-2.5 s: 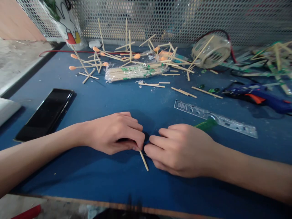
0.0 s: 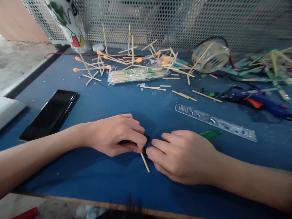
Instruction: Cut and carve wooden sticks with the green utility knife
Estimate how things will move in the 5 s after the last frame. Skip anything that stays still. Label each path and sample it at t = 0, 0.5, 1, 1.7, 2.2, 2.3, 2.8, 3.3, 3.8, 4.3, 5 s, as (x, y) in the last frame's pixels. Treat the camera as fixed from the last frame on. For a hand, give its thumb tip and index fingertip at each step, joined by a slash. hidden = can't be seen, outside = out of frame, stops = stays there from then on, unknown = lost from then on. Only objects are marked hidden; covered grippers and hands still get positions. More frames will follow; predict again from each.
green utility knife: (194, 137) (196, 144) (219, 127) (208, 115) (164, 109) (165, 111) (163, 142) (164, 138) stops
right hand: (155, 156)/(156, 156) (154, 155)/(152, 157) (207, 137)/(196, 136) (204, 120)/(190, 116) (169, 115)/(165, 121) (169, 115)/(164, 121) (171, 139)/(157, 134) (154, 149)/(163, 132) (156, 144)/(165, 131) (156, 150)/(170, 136) (156, 150)/(165, 133)

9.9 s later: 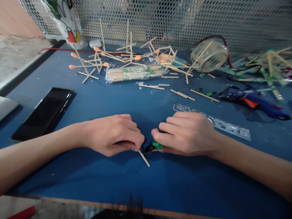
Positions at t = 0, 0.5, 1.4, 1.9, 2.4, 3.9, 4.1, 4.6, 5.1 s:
green utility knife: (161, 142) (164, 140) (171, 136) (170, 136) (171, 136) (178, 131) (179, 132) (178, 130) (179, 134)

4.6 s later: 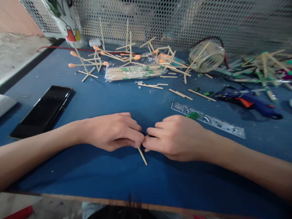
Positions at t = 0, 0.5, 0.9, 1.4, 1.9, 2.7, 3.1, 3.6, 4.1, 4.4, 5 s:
right hand: (151, 141)/(150, 144) (146, 147)/(148, 148) (146, 151)/(154, 146) (151, 147)/(154, 148) (147, 148)/(151, 147) (146, 150)/(154, 147) (147, 150)/(154, 147) (150, 145)/(152, 148) (150, 149)/(153, 147) (150, 149)/(153, 147) (151, 147)/(151, 148)

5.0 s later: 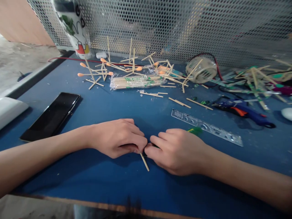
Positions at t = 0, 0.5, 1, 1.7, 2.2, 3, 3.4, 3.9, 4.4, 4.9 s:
right hand: (153, 152)/(153, 153) (152, 155)/(156, 152) (153, 153)/(154, 152) (152, 153)/(156, 151) (153, 153)/(155, 152) (152, 151)/(152, 151) (152, 152)/(152, 151) (150, 153)/(156, 148) (151, 154)/(154, 150) (150, 151)/(153, 148)

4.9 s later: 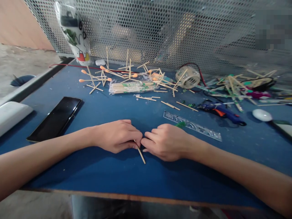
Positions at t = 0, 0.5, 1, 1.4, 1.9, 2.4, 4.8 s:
green utility knife: (167, 134) (169, 137) (164, 137) (163, 134) (163, 134) (165, 135) (155, 112)
right hand: (146, 147)/(148, 145) (147, 147)/(149, 147) (143, 158)/(147, 150) (148, 148)/(149, 147) (145, 151)/(148, 148) (149, 147)/(147, 148) (182, 167)/(156, 167)

